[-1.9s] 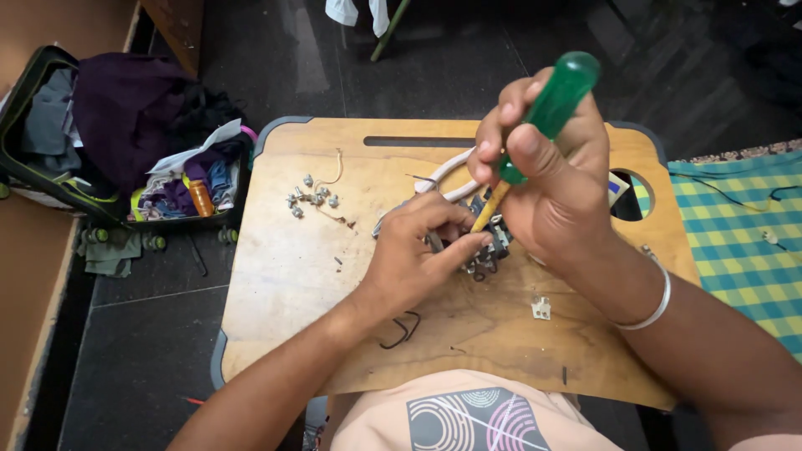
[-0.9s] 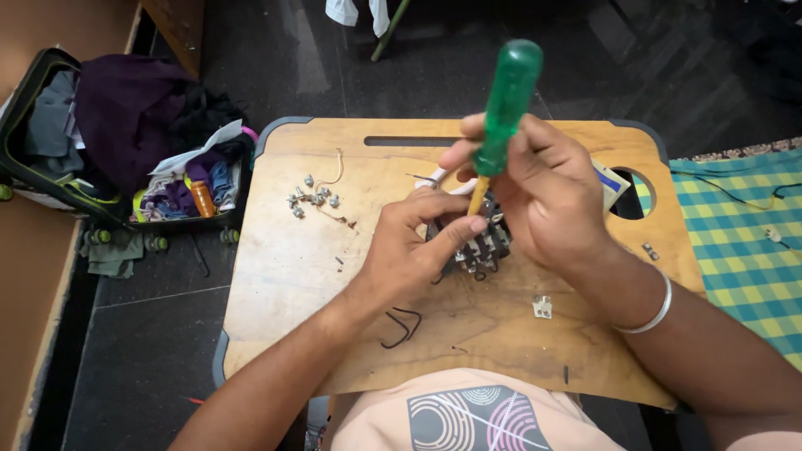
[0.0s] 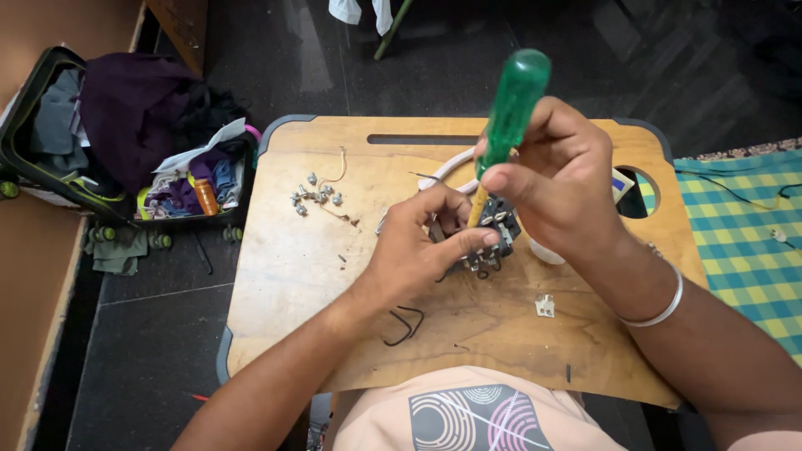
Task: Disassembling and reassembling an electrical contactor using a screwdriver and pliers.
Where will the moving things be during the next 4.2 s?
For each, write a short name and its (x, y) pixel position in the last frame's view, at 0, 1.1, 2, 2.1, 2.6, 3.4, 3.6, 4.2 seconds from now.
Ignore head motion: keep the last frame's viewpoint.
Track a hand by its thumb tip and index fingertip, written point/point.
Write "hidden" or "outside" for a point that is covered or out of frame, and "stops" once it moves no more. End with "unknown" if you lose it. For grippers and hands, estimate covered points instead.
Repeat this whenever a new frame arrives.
left hand: (492, 243)/(472, 225) (487, 235)/(481, 212) (489, 229)/(494, 209) (487, 228)/(487, 209) (486, 230)/(487, 208) (488, 235)/(477, 211) (487, 232)/(492, 209) (483, 228)/(489, 213)
right hand: (495, 175)/(501, 138) (502, 184)/(501, 127) (525, 147)/(486, 136) (537, 139)/(488, 116) (538, 137)/(490, 100) (501, 172)/(491, 137) (513, 153)/(491, 115) (517, 160)/(482, 98)

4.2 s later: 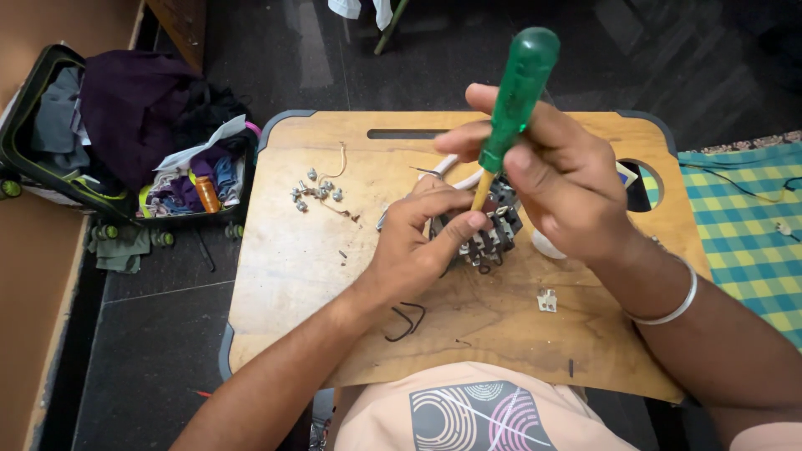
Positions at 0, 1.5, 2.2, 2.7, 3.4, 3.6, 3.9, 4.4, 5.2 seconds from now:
green-handled screwdriver: (500, 145) (513, 150) (590, 101) (588, 101) (581, 102) (578, 100) (578, 100) (584, 95) (571, 108)
small terminal screw: hidden hidden hidden (419, 194) (298, 133) (299, 132) (295, 133) (295, 137) hidden
left hand: (482, 224)/(488, 209) (493, 231)/(476, 212) (467, 261)/(461, 236) (424, 205)/(425, 189) (281, 125)/(297, 126) (289, 129)/(297, 121) (286, 127)/(298, 122) (290, 130)/(295, 129) (329, 162)/(330, 155)
right hand: (514, 155)/(478, 92) (489, 187)/(483, 135) (583, 126)/(567, 74) (586, 127)/(566, 74) (567, 125)/(555, 80) (564, 130)/(548, 85) (561, 128)/(551, 81) (569, 124)/(558, 76) (549, 138)/(542, 91)

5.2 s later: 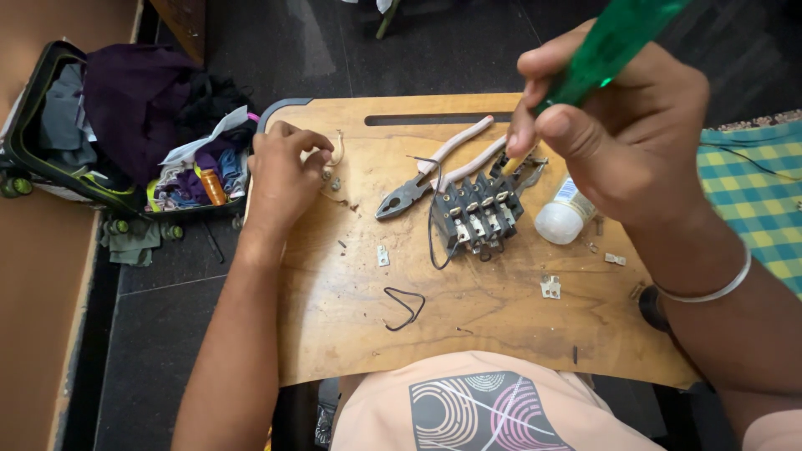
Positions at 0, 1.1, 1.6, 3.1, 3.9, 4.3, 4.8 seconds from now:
green-handled screwdriver: (566, 93) (563, 271) (554, 271) (556, 257) (570, 254) (582, 231) (576, 227)
small metal contact plate: (506, 214) (506, 214) (506, 214) (506, 214) (506, 214) (492, 218) (485, 222)
left hand: (326, 155)/(328, 148) (440, 305)/(444, 293) (426, 296)/(423, 295) (447, 261)/(437, 195) stops
right hand: (543, 125)/(536, 75) (484, 281)/(498, 256) (495, 289)/(496, 273) (509, 263)/(520, 251) (522, 260)/(542, 252) (513, 249)/(514, 234) (506, 237)/(513, 230)

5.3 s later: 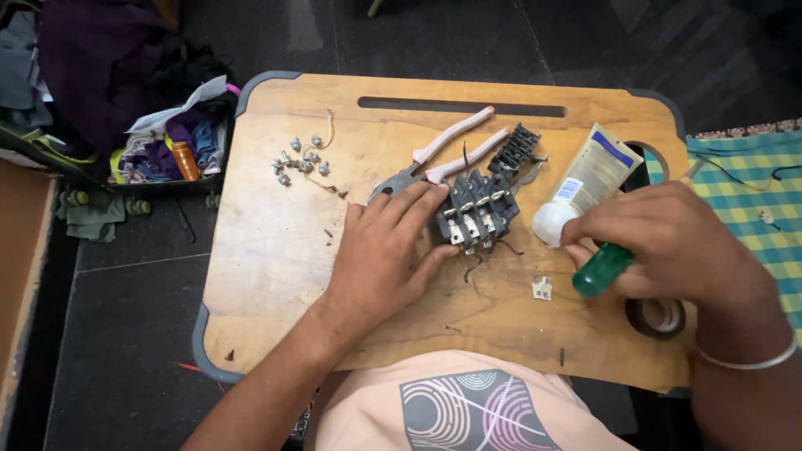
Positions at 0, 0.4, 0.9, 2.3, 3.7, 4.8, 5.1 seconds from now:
green-handled screwdriver: (637, 234) (623, 260) (635, 258) (560, 232) (590, 343) (732, 264) (719, 266)
left hand: (449, 255)/(439, 187) (450, 255)/(440, 188) (449, 256)/(440, 188) (449, 257)/(440, 187) (476, 251)/(469, 176) (588, 303)/(577, 293) (588, 289)/(590, 274)
right hand: (566, 256)/(573, 241) (584, 296)/(583, 266) (614, 290)/(609, 280) (492, 242)/(503, 229) (615, 391)/(596, 377) (724, 283)/(723, 282) (714, 286)/(714, 283)

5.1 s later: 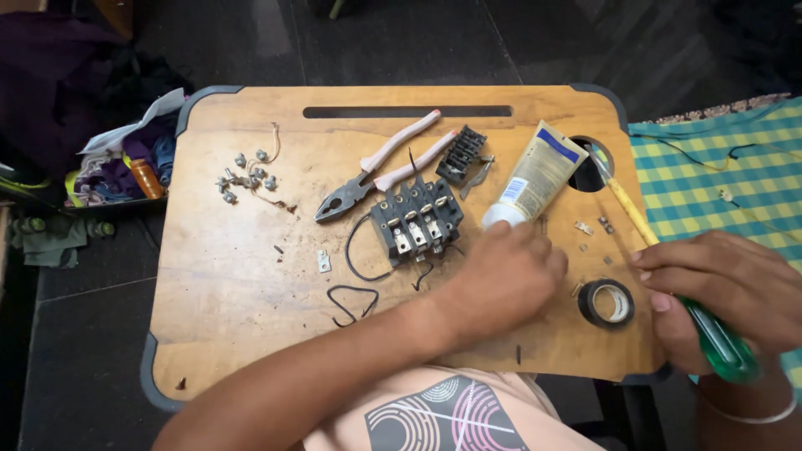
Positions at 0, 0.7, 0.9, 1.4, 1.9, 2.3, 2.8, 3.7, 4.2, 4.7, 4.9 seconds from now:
green-handled screwdriver: (659, 253) (587, 263) (592, 262) (748, 227) (727, 231) (722, 212) (731, 193) (616, 292) (554, 327) (543, 327) (542, 328)
small metal contact plate: hidden (553, 254) hidden hidden hidden (540, 277) stops
left hand: (543, 283)/(544, 267) (552, 232)/(558, 239) (560, 251)/(573, 253) (536, 307)/(539, 295) (535, 298)/(536, 286) (495, 259)/(479, 239) (439, 260)/(421, 177) (422, 264)/(407, 222) (426, 253)/(409, 188) (446, 250)/(408, 175) (443, 251)/(410, 177)
right hand: (656, 273)/(655, 270) (545, 291)/(547, 269) (553, 292)/(555, 269) (718, 257)/(729, 235) (714, 244)/(727, 231) (715, 235)/(730, 217) (748, 261)/(748, 202) (660, 339)/(644, 310) (578, 377)/(551, 357) (565, 381)/(537, 359) (563, 384)/(536, 359)

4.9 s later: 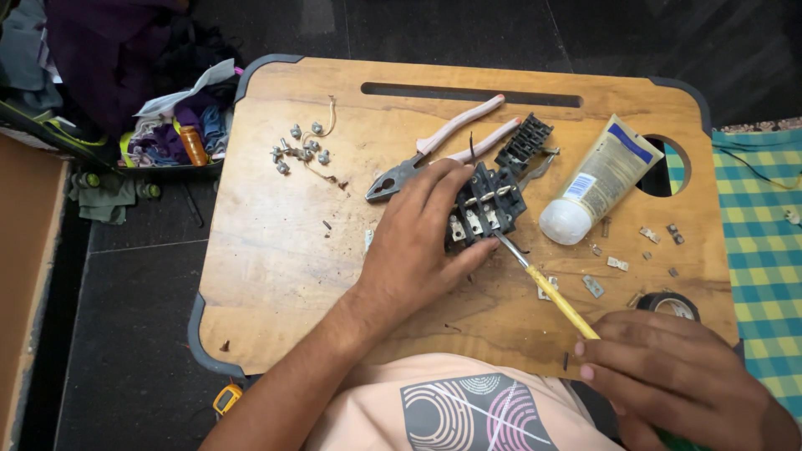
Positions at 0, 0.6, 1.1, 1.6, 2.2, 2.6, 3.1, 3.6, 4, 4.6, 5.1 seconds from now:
green-handled screwdriver: (591, 338) (585, 348) (643, 342) (652, 336) (756, 292) (764, 284) (669, 350) (583, 345) (595, 331) (622, 340) (707, 329)
small metal contact plate: (493, 218) (493, 218) (493, 218) (534, 268) (577, 319) (568, 280) stops
left hand: (492, 248)/(467, 167) (487, 247)/(466, 170) (490, 243)/(482, 184) (489, 243)/(497, 224) (565, 349)/(577, 331) (595, 324)/(607, 290) (467, 267)/(446, 167) (471, 260)/(471, 192) (475, 251)/(467, 197) (479, 250)/(474, 230) (475, 245)/(465, 232)
right hand: (609, 399)/(584, 370) (592, 413)/(583, 383) (620, 392)/(632, 377) (638, 373)/(641, 370) (730, 345)/(735, 339) (737, 331)/(739, 325) (696, 409)/(695, 405) (608, 400)/(596, 388) (600, 394)/(593, 380) (626, 393)/(627, 382) (686, 400)/(695, 389)

